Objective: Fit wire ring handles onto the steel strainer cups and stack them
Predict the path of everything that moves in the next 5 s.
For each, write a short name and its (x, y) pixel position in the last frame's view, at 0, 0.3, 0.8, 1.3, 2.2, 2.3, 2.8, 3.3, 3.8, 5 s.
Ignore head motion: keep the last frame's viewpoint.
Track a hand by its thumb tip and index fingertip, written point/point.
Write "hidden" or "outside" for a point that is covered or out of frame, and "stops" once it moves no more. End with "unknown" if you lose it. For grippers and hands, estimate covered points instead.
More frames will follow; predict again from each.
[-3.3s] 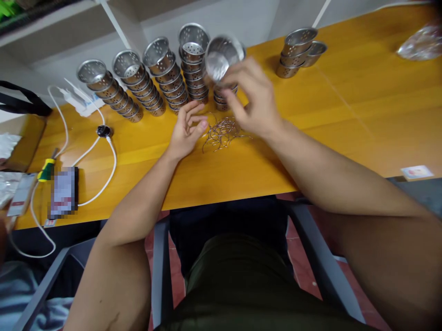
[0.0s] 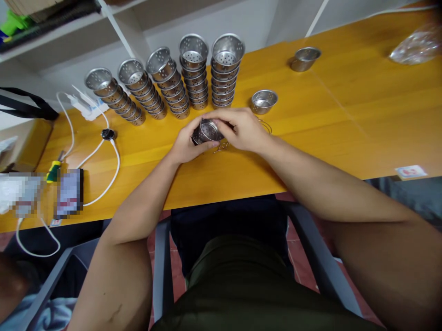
perforated steel strainer cup: (227, 51) (227, 51) (227, 51) (227, 51) (227, 51) (228, 50) (271, 20) (267, 22) stops
tall stack of steel strainer cups: (224, 78) (224, 78) (224, 78) (224, 78) (224, 77) (225, 77) (260, 54) stops
perforated steel strainer cup: (210, 130) (213, 128) (214, 128) (213, 130) (196, 120) (197, 119) (196, 119) (196, 121) (199, 121) (201, 123)
left hand: (216, 151)/(214, 117) (217, 150)/(215, 115) (216, 152)/(214, 116) (213, 150)/(211, 115) (204, 133)/(195, 111) (204, 133)/(195, 112) (202, 134)/(192, 113) (203, 134)/(194, 114) (206, 135)/(197, 113) (209, 136)/(200, 116)
right hand: (210, 125)/(199, 122) (209, 122)/(203, 121) (209, 123)/(205, 123) (211, 119)/(205, 118) (215, 102)/(230, 69) (214, 102)/(226, 69) (250, 80)/(260, 51) unknown

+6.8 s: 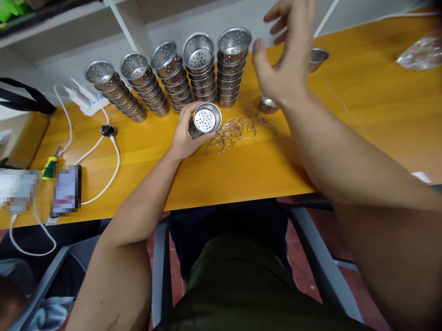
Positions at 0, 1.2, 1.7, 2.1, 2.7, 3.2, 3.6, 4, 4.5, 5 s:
perforated steel strainer cup: (207, 118) (271, 72) (252, 93) (253, 98) stops
perforated steel strainer cup: (197, 131) (205, 126) (207, 127) (204, 125) (212, 126) (203, 121) (204, 117) (283, 43) (254, 89) (253, 87)
left hand: (212, 141)/(200, 105) (213, 142)/(201, 105) (217, 150)/(205, 108) (215, 144)/(201, 106) (216, 145)/(209, 107) (209, 138)/(195, 104) (205, 133)/(190, 104) (205, 129)/(199, 107) (206, 131)/(202, 111) (206, 131)/(202, 111)
right hand: (246, 55)/(256, 29) (256, 82)/(254, 53) (239, 96)/(247, 75) (210, 137)/(202, 135) (198, 136)/(209, 131) (215, 123)/(215, 121) (206, 134)/(204, 118) (266, 60)/(270, 61) (239, 96)/(252, 96) (245, 88)/(247, 87)

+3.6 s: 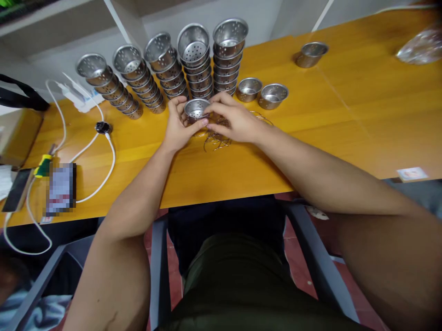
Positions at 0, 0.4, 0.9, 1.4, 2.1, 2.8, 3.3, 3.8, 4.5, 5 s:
perforated steel strainer cup: (197, 111) (273, 27) (249, 83) stops
perforated steel strainer cup: (273, 96) (273, 96) hidden hidden (229, 109) (208, 122) (212, 124) (194, 112) (259, 35) (252, 70)
left hand: (202, 130)/(187, 100) (202, 126)/(196, 104) (203, 128)/(198, 107) (203, 128)/(199, 108) (213, 141)/(204, 102) (212, 143)/(209, 106) (215, 146)/(214, 111) (202, 129)/(192, 102) (198, 128)/(195, 100) (199, 125)/(200, 108)
right hand: (202, 131)/(200, 114) (263, 54)/(267, 54) (236, 92)/(249, 92) (242, 83)/(245, 83) (225, 129)/(225, 98) (203, 117)/(206, 113) (204, 115)/(205, 113) (227, 86)/(227, 86) (244, 75)/(243, 79) (253, 82)/(249, 74)

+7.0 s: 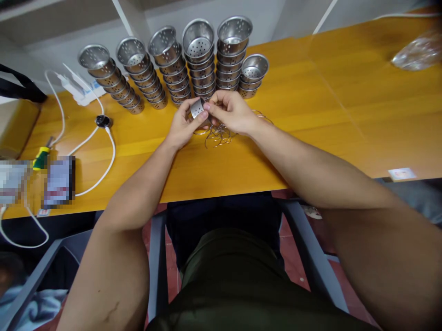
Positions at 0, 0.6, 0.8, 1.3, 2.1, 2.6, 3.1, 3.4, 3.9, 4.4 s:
perforated steel strainer cup: (199, 109) (191, 106) (190, 105) (227, 68) (259, 56) stops
left hand: (201, 118)/(202, 102) (186, 105)/(190, 99) (183, 104)/(190, 99) (197, 116)/(198, 98) (206, 119)/(204, 109) (203, 115)/(201, 104) unknown
right hand: (199, 108)/(209, 112) (225, 91)/(237, 95) (217, 117)/(222, 113) (221, 96)/(223, 87) (248, 84)/(248, 67) (282, 63)/(264, 53) (279, 56)/(261, 73) (290, 52)/(260, 73) (296, 52)/(259, 74) unknown

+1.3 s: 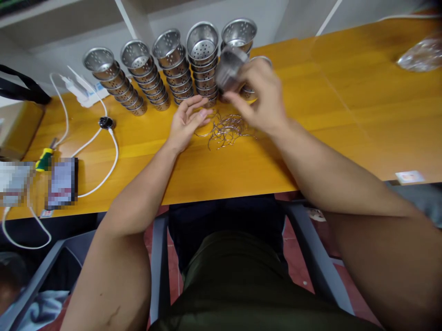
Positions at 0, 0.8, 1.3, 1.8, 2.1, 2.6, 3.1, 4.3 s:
perforated steel strainer cup: (232, 70) (263, 57) stops
nested steel strainer cups: (101, 63) (101, 63) (101, 63) (101, 63) (99, 61) hidden hidden (205, 109)
left hand: (200, 117)/(201, 100) (210, 120)/(207, 110) (206, 117)/(204, 105) unknown
right hand: (225, 97)/(226, 89) (251, 85)/(252, 68) (285, 64)/(267, 54) (283, 57)/(263, 74) (294, 54)/(263, 74) (300, 53)/(262, 75) unknown

